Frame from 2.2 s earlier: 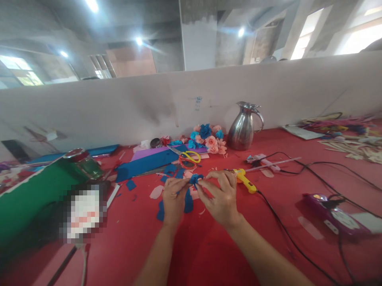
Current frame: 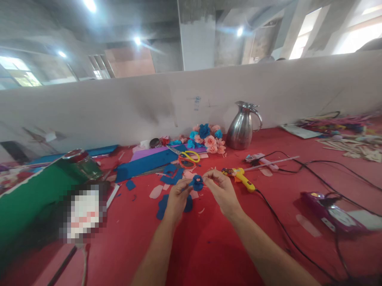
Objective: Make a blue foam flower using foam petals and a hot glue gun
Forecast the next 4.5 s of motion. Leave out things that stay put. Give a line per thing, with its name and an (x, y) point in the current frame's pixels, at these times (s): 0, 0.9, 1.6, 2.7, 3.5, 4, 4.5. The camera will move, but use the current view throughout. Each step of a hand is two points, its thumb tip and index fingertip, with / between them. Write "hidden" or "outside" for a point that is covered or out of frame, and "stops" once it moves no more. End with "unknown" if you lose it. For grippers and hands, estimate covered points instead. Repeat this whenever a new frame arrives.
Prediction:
left hand: (194, 186)/(197, 181) (189, 183)/(193, 179) (188, 183)/(189, 179) (191, 183)/(191, 184) (192, 184)/(195, 181) (193, 184)/(197, 181) (196, 187)/(198, 188)
right hand: (204, 178)/(203, 182) (203, 182)/(199, 181) (202, 184)/(199, 183) (201, 189)/(195, 186) (200, 181)/(198, 187) (199, 183)/(200, 189) (202, 179)/(203, 185)

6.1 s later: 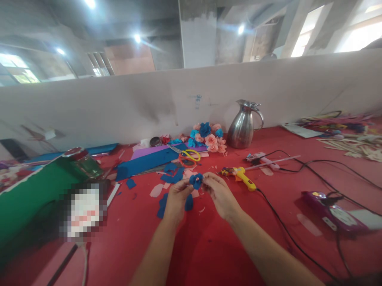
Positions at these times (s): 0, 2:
blue foam flower: (196, 181) (169, 167)
left hand: (197, 185)/(197, 179) (173, 174)/(171, 178)
right hand: (202, 179)/(204, 184) (184, 262)/(178, 272)

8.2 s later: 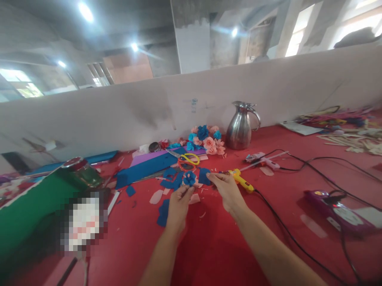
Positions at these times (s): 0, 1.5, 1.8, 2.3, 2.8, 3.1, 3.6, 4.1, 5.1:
blue foam petal: (204, 176) (199, 177) (199, 178) (198, 178) (197, 180) (197, 181) (198, 182) (196, 182) hidden
right hand: (207, 173)/(205, 179) (203, 177)/(200, 184) (201, 178)/(198, 185) (201, 180)/(198, 188) (201, 189)/(194, 186) (199, 188)/(192, 186) (194, 189)/(191, 186) stops

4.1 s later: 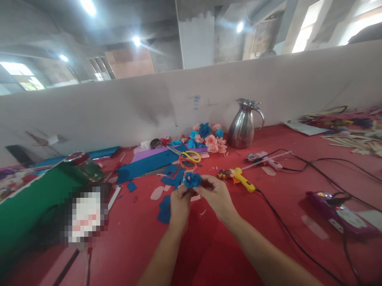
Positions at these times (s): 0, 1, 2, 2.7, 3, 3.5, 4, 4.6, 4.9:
blue foam flower: (192, 180) (193, 176) (199, 175) (197, 176) (196, 176) (197, 175) (198, 176) (189, 181) (192, 181)
left hand: (196, 189)/(199, 187) (196, 188)/(199, 189) (197, 187)/(196, 181) (195, 185)/(194, 181) (194, 185)/(193, 181) (194, 187)/(195, 182) (195, 189)/(197, 182) (192, 185)/(191, 180) (196, 186)/(194, 180)
right hand: (195, 187)/(193, 181) (196, 186)/(194, 184) (198, 183)/(196, 181) (197, 184)/(196, 180) (196, 185)/(196, 180) (196, 183)/(195, 178) (198, 184)/(195, 183) stops

